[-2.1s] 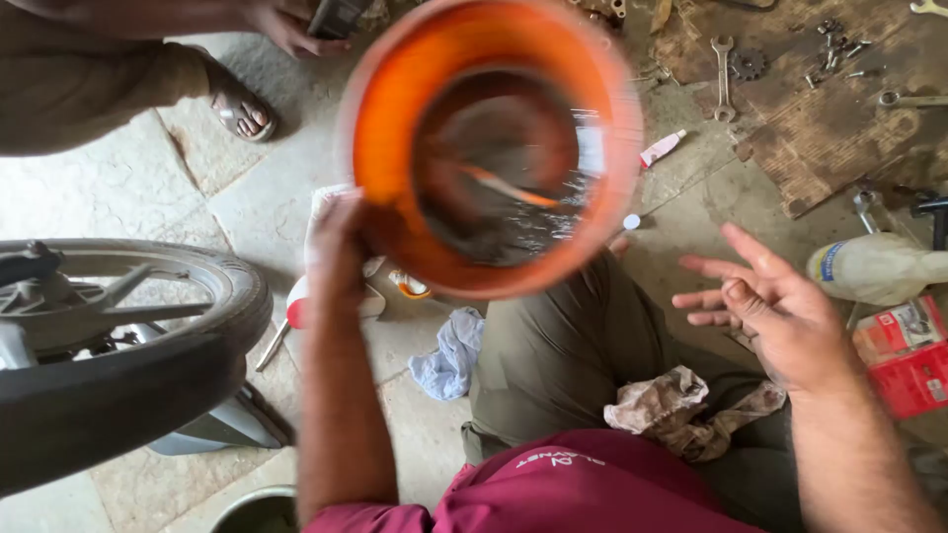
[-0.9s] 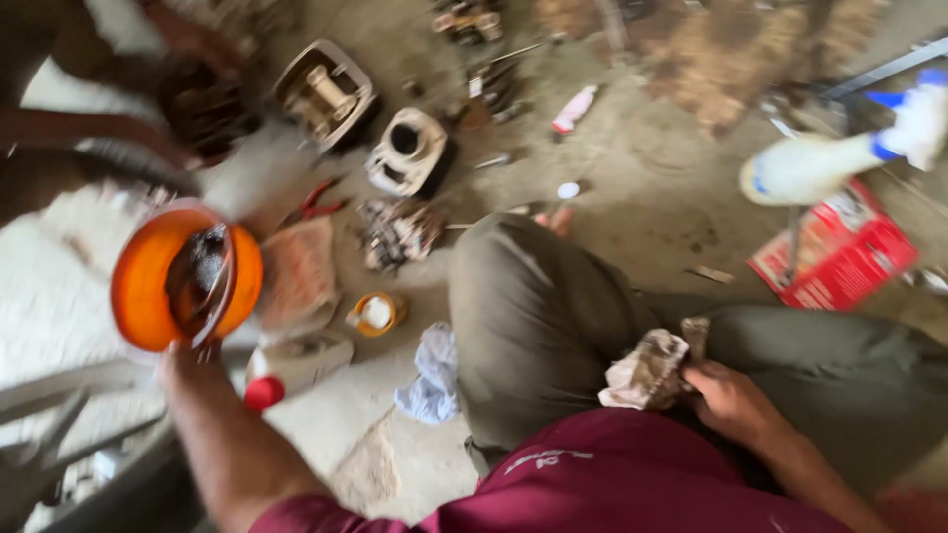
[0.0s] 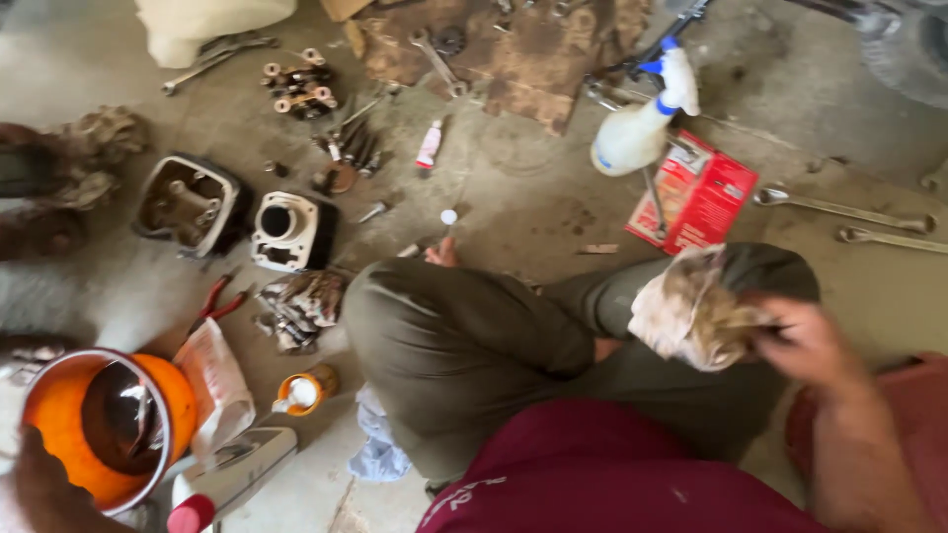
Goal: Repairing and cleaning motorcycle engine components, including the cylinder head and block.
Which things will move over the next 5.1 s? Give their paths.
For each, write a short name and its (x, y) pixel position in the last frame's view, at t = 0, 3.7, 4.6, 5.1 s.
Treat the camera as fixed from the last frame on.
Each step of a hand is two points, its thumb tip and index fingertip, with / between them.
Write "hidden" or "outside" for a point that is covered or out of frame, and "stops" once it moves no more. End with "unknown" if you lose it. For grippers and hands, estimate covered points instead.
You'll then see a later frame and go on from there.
orange plastic bucket: (108, 426) (81, 402) stops
stained beige rag: (693, 308) (507, 326) (507, 326) (606, 281)
left hand: (164, 346)/(134, 338) (248, 308)/(235, 287) (105, 348)/(123, 339) (130, 169)/outside

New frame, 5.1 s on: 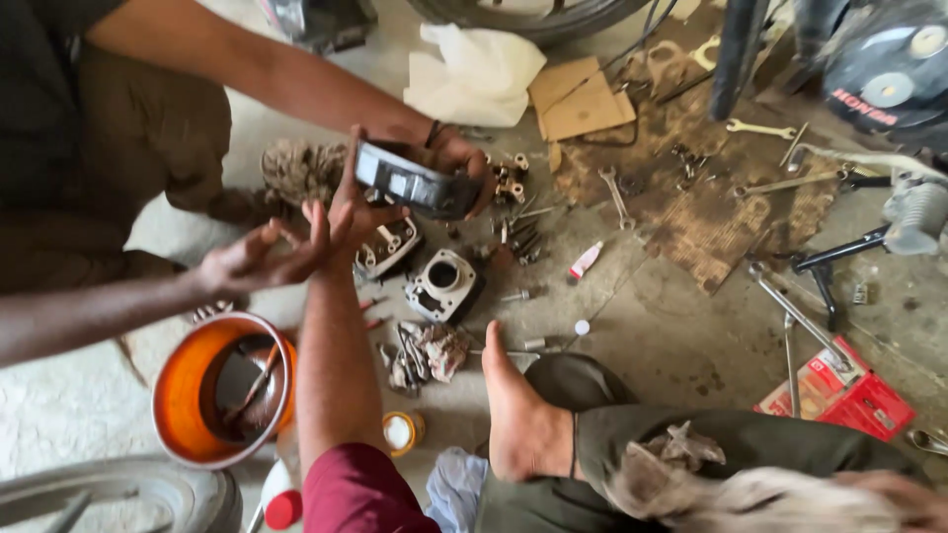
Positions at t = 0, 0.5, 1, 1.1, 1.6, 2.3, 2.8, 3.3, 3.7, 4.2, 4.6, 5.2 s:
stained beige rag: (741, 496) (943, 342) (718, 250) (717, 255) (699, 261) (696, 258) (699, 258) (684, 274) (700, 262) (702, 257) (678, 280) (659, 294)
black metal engine cover: (415, 179) (699, 183) (704, 265) (700, 258) (684, 262) (674, 256) (685, 258) (691, 267) (697, 274) (701, 278) (691, 276) (704, 260)
left hand: (408, 209)/(347, 135) (616, 245)/(593, 189) (668, 312)/(631, 285) (657, 311)/(622, 285) (650, 317)/(616, 292) (652, 312)/(610, 284) (653, 314)/(616, 287) (656, 320)/(631, 282) (666, 324)/(634, 291) (661, 326)/(631, 299) (659, 322)/(630, 293) (656, 323)/(632, 287)
right hand: outside/(805, 528) outside (677, 286)/(690, 280) (678, 285)/(688, 280) (672, 283)/(681, 281) (666, 293)/(683, 278) (671, 289)/(687, 270) (654, 300)/(662, 272) (673, 282)/(692, 239) (688, 271)/(691, 260) (663, 287)/(676, 249) (650, 301)/(656, 284)

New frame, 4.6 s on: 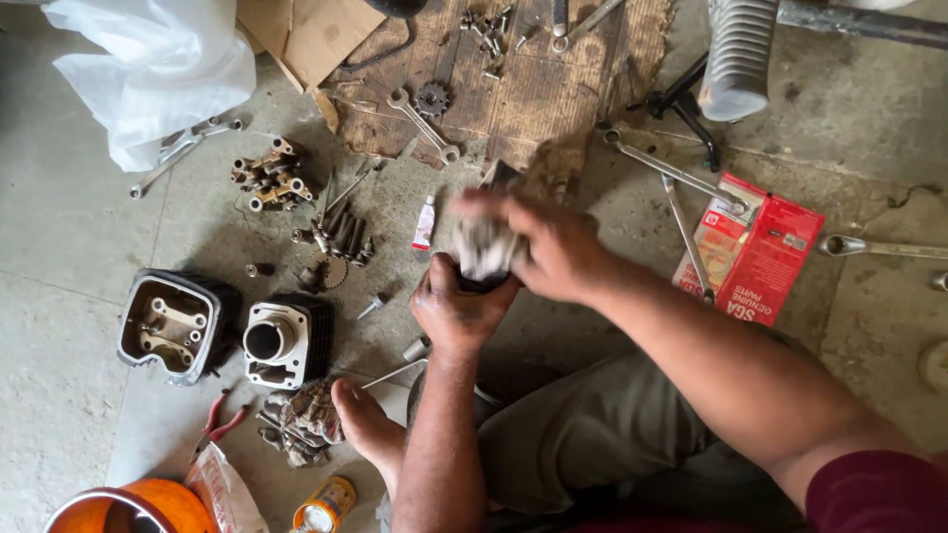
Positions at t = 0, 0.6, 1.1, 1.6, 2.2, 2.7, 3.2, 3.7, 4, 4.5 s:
stained beige rag: (489, 244) (486, 258) (524, 189) (488, 263) (615, 151) (540, 209) (505, 232) (605, 158) (522, 212) (465, 257)
black metal engine cover: (486, 259) (489, 233) (490, 248) (483, 209) (499, 247) (491, 256) (474, 263) (490, 231) (470, 254) (481, 255)
left hand: (513, 265)/(466, 254) (510, 271)/(462, 249) (513, 273)/(461, 267) (504, 268)/(448, 263) (493, 321)/(450, 254) (511, 302)/(460, 271) (503, 276)/(455, 267) (501, 279)/(452, 248) (492, 298)/(449, 243) (492, 267)/(478, 253)
right hand: (489, 239)/(471, 198) (489, 252)/(481, 236) (521, 198)/(512, 183) (495, 264)/(476, 246) (634, 135)/(635, 111) (561, 215)/(529, 194) (513, 250)/(492, 236) (628, 137)/(647, 81) (555, 217)/(560, 146) (454, 305)/(425, 262)

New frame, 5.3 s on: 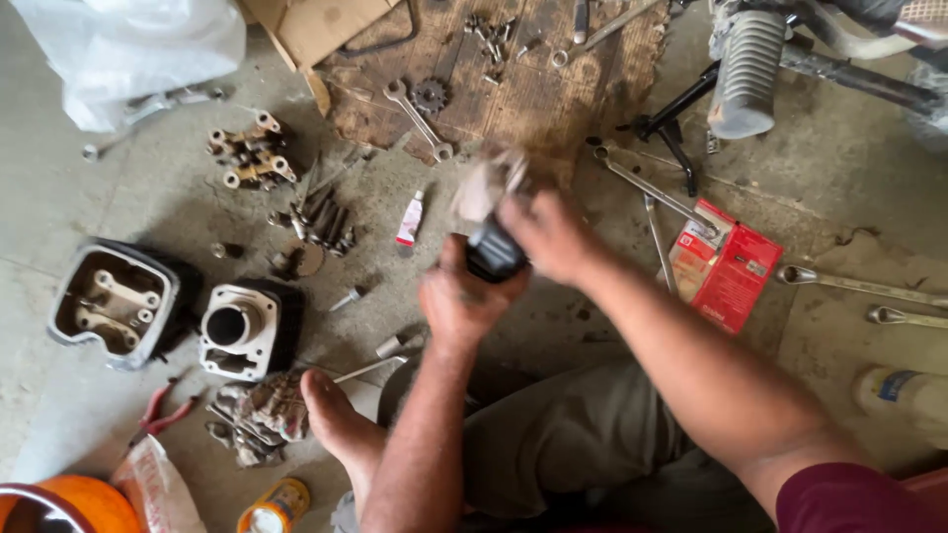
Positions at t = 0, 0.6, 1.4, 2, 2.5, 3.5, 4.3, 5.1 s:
stained beige rag: (496, 181) (494, 176) (507, 200) (485, 220) (545, 190) (560, 188) (733, 302) (733, 302)
black metal engine cover: (499, 244) (501, 233) (476, 239) (480, 250) (424, 163) (39, 388) (74, 389) (74, 389)
finned cylinder head: (118, 301) (118, 301) (118, 301) (118, 301) (118, 301) (118, 301) (118, 301) (100, 289)
left hand: (524, 266)/(475, 246) (520, 261)/(469, 245) (509, 271)/(469, 230) (503, 257)/(456, 219) (452, 243)/(388, 235) (80, 391)/(34, 409) (101, 344)/(68, 351) (105, 332)/(110, 333)
right hand: (513, 184)/(500, 177) (516, 156)/(515, 124) (535, 204)/(526, 187) (494, 230)/(480, 226) (568, 150)/(566, 115) (567, 172)/(571, 141) (345, 489)/(333, 431) (549, 393)/(528, 316)

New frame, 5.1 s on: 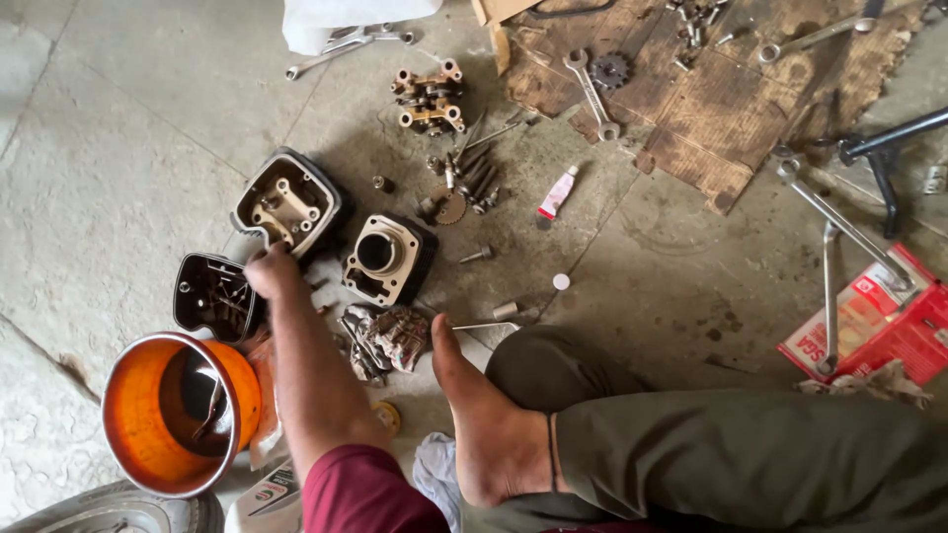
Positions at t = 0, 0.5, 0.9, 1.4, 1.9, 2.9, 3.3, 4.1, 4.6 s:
finned cylinder head: (289, 206) (445, 187) (766, 225) (709, 249) (713, 237) (739, 214) stops
metal engine valves: hidden hidden hidden hidden hidden (888, 153) (830, 137) (902, 184) hidden
left hand: (279, 244)/(280, 246) (405, 238)/(394, 227) (677, 243)/(673, 240) (647, 213)/(662, 238) (643, 219)/(653, 227) (629, 195)/(611, 200) (629, 195)/(610, 200) (618, 207)/(594, 187) unknown
right hand: (713, 406)/(700, 322) (790, 252)/(749, 213) (893, 184)/(806, 185) (706, 225)/(695, 219) (693, 217)/(682, 208) (890, 149)/(891, 140) (838, 136)/(828, 131) outside outside

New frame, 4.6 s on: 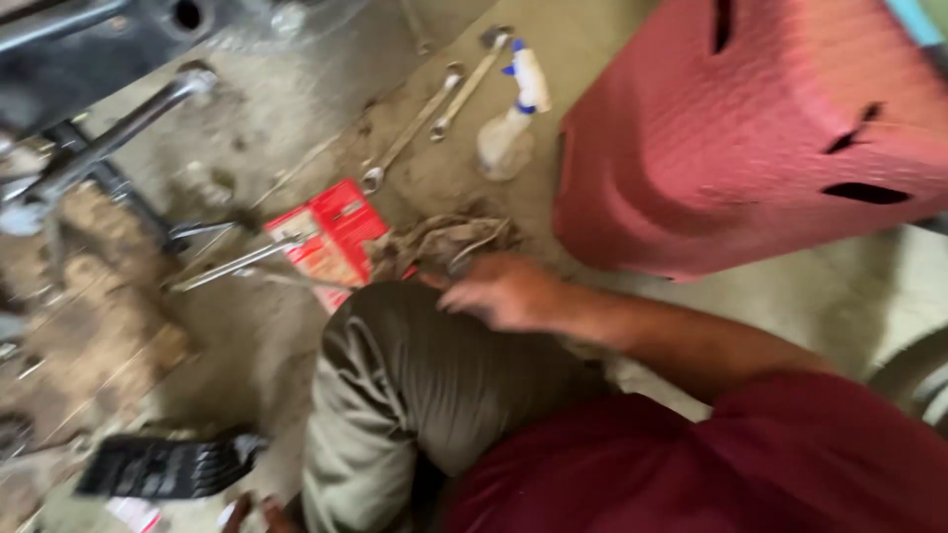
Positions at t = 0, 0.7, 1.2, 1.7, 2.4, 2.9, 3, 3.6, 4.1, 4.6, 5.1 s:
metal engine valves: hidden hidden hidden outside outside outside outside outside outside outside (182, 506)
right hand: (469, 306)/(448, 301) outside/(235, 517) outside outside outside (151, 498)/(142, 506) (148, 505)/(140, 510) (154, 530)/outside outside outside (168, 500)/(166, 501)

